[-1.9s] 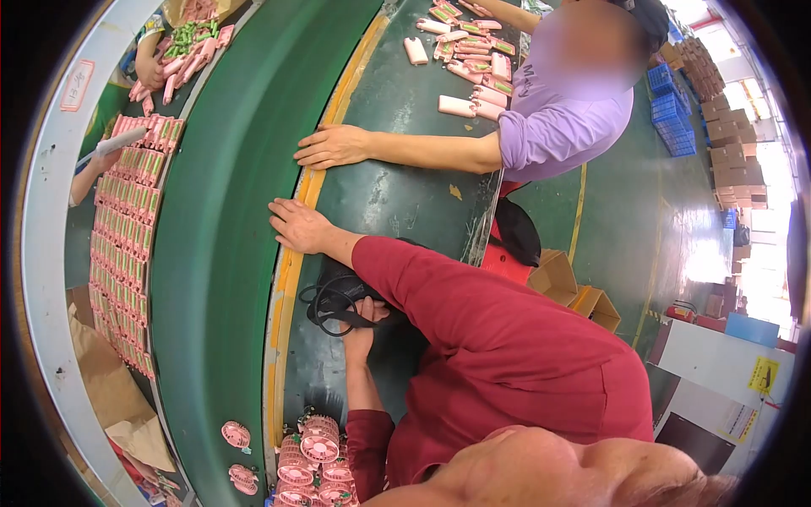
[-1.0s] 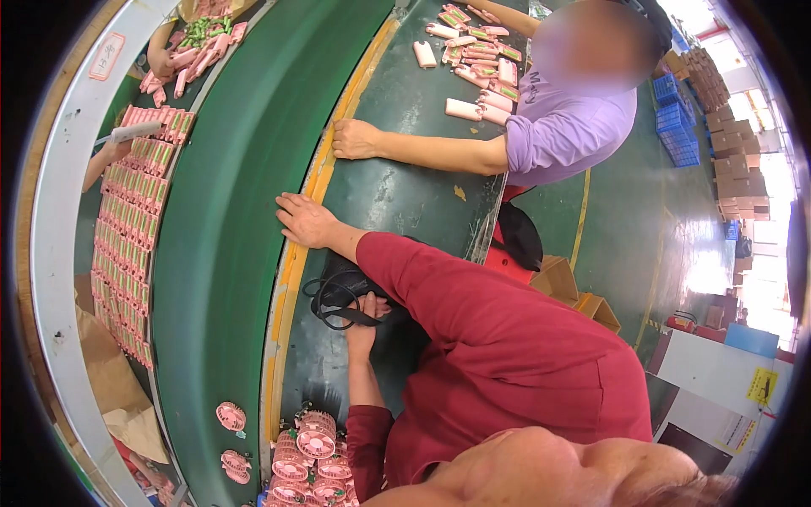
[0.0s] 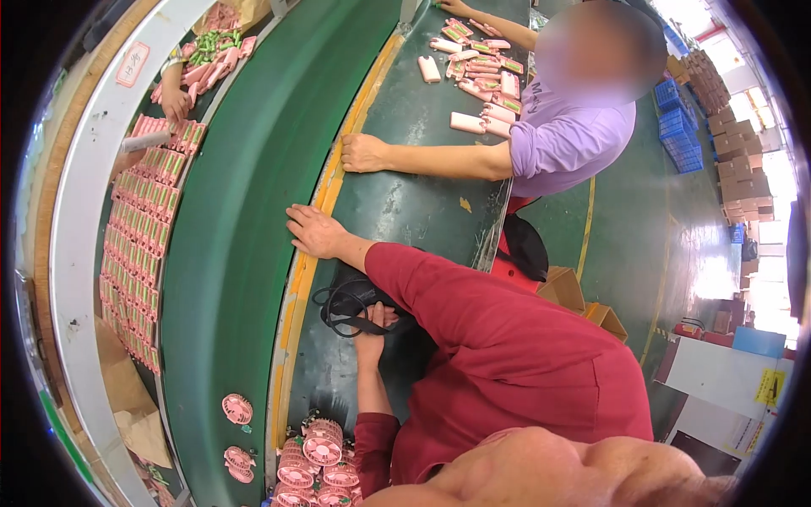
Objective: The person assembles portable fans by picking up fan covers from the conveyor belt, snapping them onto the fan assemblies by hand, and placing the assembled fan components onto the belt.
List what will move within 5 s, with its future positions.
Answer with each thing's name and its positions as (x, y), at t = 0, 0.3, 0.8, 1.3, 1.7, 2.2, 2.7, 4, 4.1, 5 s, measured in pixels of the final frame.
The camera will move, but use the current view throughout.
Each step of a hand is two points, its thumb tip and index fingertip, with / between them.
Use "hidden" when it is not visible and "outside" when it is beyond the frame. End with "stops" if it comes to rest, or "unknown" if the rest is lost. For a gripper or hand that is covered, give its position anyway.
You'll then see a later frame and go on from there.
pink fan assembly: (237, 408) (237, 408) (237, 408) (237, 408) (237, 408) (237, 408) (197, 397) (232, 320) stops
pink fan assembly: (237, 459) (237, 459) (237, 459) (237, 459) (237, 459) (237, 459) (237, 459) (237, 459) (237, 459) (232, 377)
pink fan assembly: (241, 473) (241, 473) (241, 473) (241, 473) (241, 473) (241, 473) (241, 473) (208, 428) (198, 423) (224, 383)
left hand: (376, 303)/(387, 310) (367, 325)/(372, 321) (337, 316)/(320, 309) (341, 314)/(324, 307) (342, 314)/(327, 304) (328, 325)/(314, 314) (236, 344)/(217, 353) (213, 438)/(215, 439) (209, 442)/(211, 441) (225, 396)/(227, 393)

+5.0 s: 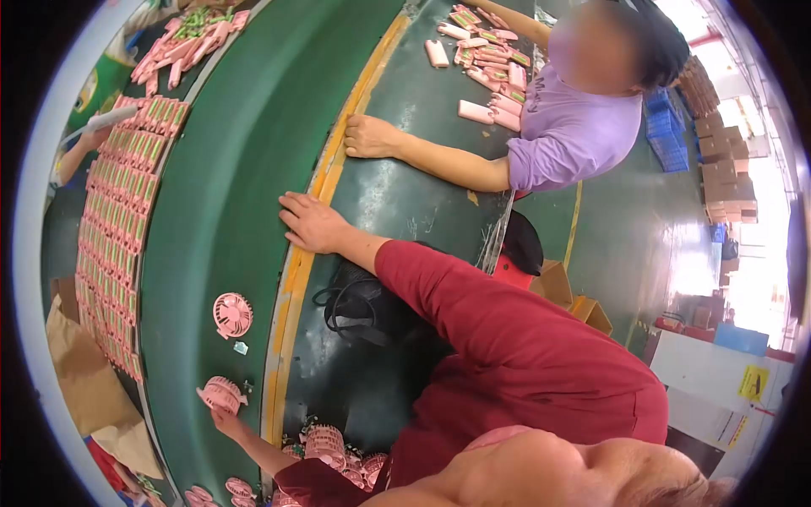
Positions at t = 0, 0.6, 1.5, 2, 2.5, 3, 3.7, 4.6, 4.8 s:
pink fan assembly: (232, 314) (239, 293) (263, 307) (353, 395) (382, 410) (386, 401) outside (341, 482) (341, 482)
pink fan assembly: (227, 392) (229, 309) (254, 319) (351, 389) (382, 394) (385, 388) outside (342, 491) (342, 491)
pink fan assembly: (217, 397) (222, 318) (242, 332) (344, 400) (380, 403) (384, 396) outside (340, 502) (344, 502)
left hand: (213, 403)/(215, 399) (204, 318)/(208, 316) (241, 332)/(244, 323) (324, 407)/(325, 399) (382, 402)/(348, 395) (383, 413)/(366, 404) outside (350, 499)/outside (357, 502)/outside
right hand: (287, 235)/(281, 212) (287, 235)/(281, 212) (287, 234)/(281, 214) (283, 233)/(277, 213) (282, 224)/(269, 200) (385, 406)/(360, 393) (336, 503)/(315, 502) (331, 370)/(312, 360) (331, 367)/(309, 357)

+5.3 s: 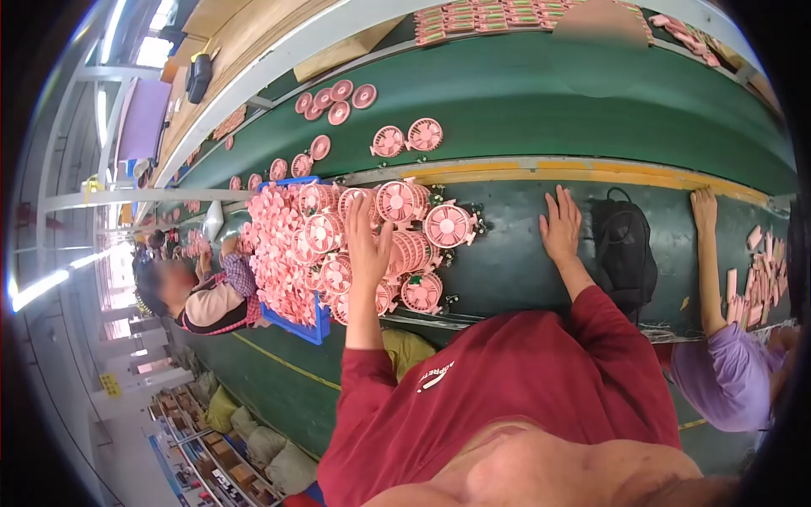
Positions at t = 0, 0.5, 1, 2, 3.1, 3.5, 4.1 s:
pink fan assembly: (426, 134) (426, 134) (426, 134) (510, 126) (395, 209) stops
pink fan assembly: (389, 141) (398, 138) (417, 120) (505, 121) (387, 212) stops
left hand: (388, 221)/(368, 195) (402, 146)/(392, 118) (425, 133)/(414, 102) (512, 143)/(513, 102) (383, 200)/(376, 168) (325, 421)/(328, 409) (427, 479)/(434, 481)

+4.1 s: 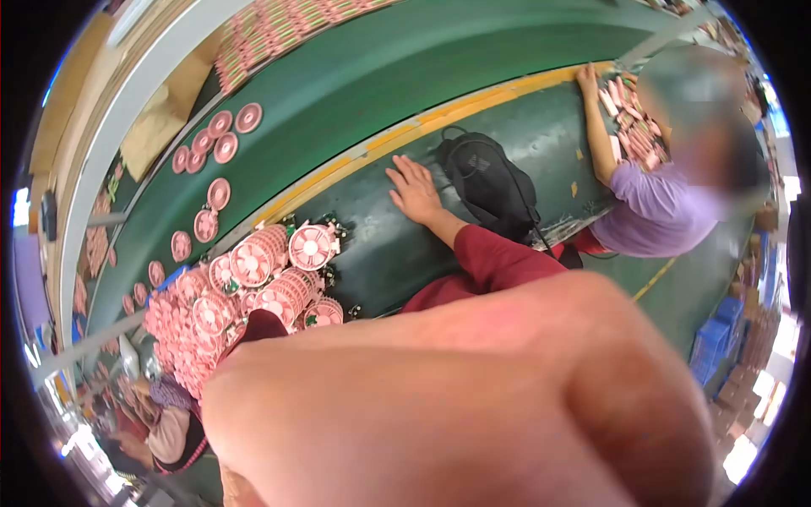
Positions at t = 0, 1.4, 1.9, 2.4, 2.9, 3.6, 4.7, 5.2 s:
round pink fan cover: (180, 160) (180, 160) (180, 160) (180, 160) (180, 160) hidden (202, 123) (308, 64)
round pink fan cover: (248, 118) (248, 118) (248, 118) (248, 118) (248, 118) (248, 118) (248, 118) (213, 131)
right hand: (391, 191)/(389, 170) (393, 194)/(392, 171) (395, 193)/(395, 171) (395, 192)/(391, 170) (320, 136)/(310, 109) (267, 131)/(255, 118) (219, 127)/(213, 115) (314, 72)/(323, 60)

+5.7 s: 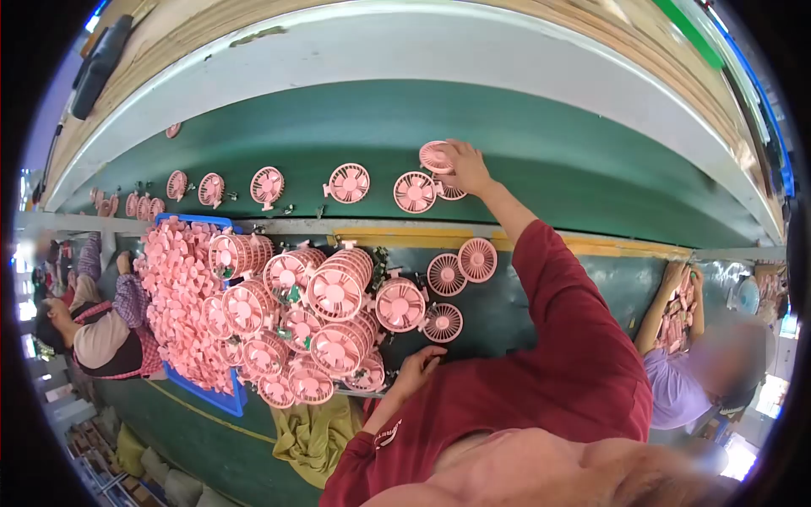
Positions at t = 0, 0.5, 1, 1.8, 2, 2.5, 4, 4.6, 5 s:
pink fan assembly: (414, 191) (414, 191) (411, 197) (440, 266) (431, 286) (431, 306) (557, 216) stops
pink fan assembly: (348, 183) (348, 183) (348, 183) (348, 183) (348, 183) (348, 183) (435, 185) (460, 227) (459, 256)
round pink fan cover: (451, 185) (457, 249) (450, 299) (462, 313) stops
round pink fan cover: (437, 156) (455, 240) (447, 292) (472, 277) (451, 296) (449, 312) (558, 214) stops
round pink fan cover: (438, 160) (464, 251) (470, 304) (497, 313) (505, 315) (526, 322) (463, 283) (526, 263) (538, 287)
round pink fan cover: (437, 162) (457, 247) (448, 297) (442, 304) stops
left hand: (436, 359)/(441, 350) (460, 327)/(467, 314) (439, 202)/(445, 195) (475, 295)/(462, 262) (446, 282)/(458, 266) (445, 308)/(463, 287) (448, 189)/(436, 185) (476, 228)/(466, 222) (475, 262)/(452, 241)
right hand: (442, 174)/(441, 148) (462, 256)/(457, 235) (461, 315)/(457, 294) (500, 290)/(509, 258) (485, 312)/(491, 282) (486, 371)/(484, 299) (453, 307)/(452, 278) (507, 262)/(504, 251) (505, 281)/(527, 249)

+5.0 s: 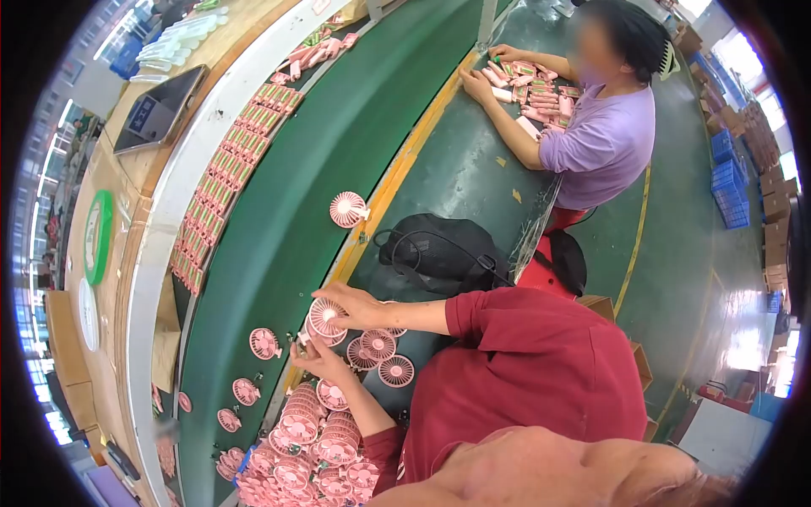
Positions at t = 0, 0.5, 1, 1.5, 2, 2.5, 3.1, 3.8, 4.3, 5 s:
pink fan assembly: (347, 209) (347, 209) (347, 209) (347, 209) (347, 209) (353, 183) (332, 200) stops
pink fan assembly: (323, 328) (330, 358) (316, 363) (291, 336) (263, 234) stops
pink fan assembly: (264, 343) (264, 343) (264, 343) (264, 343) (262, 315) (272, 320) (278, 339) (331, 380) (330, 395) (301, 384)
round pink fan cover: (347, 208) (347, 208) (347, 208) (347, 208) (347, 208) (353, 182) (329, 203) stops
round pink fan cover: (328, 316) (331, 354) (319, 360) (291, 332) (261, 234) stops
round pink fan cover: (391, 316) (391, 316) (391, 316) (391, 316) (391, 316) (391, 316) (390, 319) (337, 326) (344, 344) (319, 328)
left hand: (311, 337)/(294, 341) (298, 366)/(303, 345) (302, 364)/(276, 361) (298, 329)/(273, 326) (274, 306)/(262, 294) (269, 308)/(268, 306) (299, 339)/(281, 328) (317, 362)/(317, 344) (316, 367)/(321, 354) (310, 367)/(298, 362)
right hand: (332, 323)/(315, 294) (334, 365)/(311, 339) (320, 361)/(302, 343) (300, 323)/(299, 329) (326, 248)/(335, 241) (348, 216)/(351, 207) (401, 336)/(366, 329) (334, 338)/(305, 328) (349, 388)/(314, 356) (335, 346)/(327, 349)

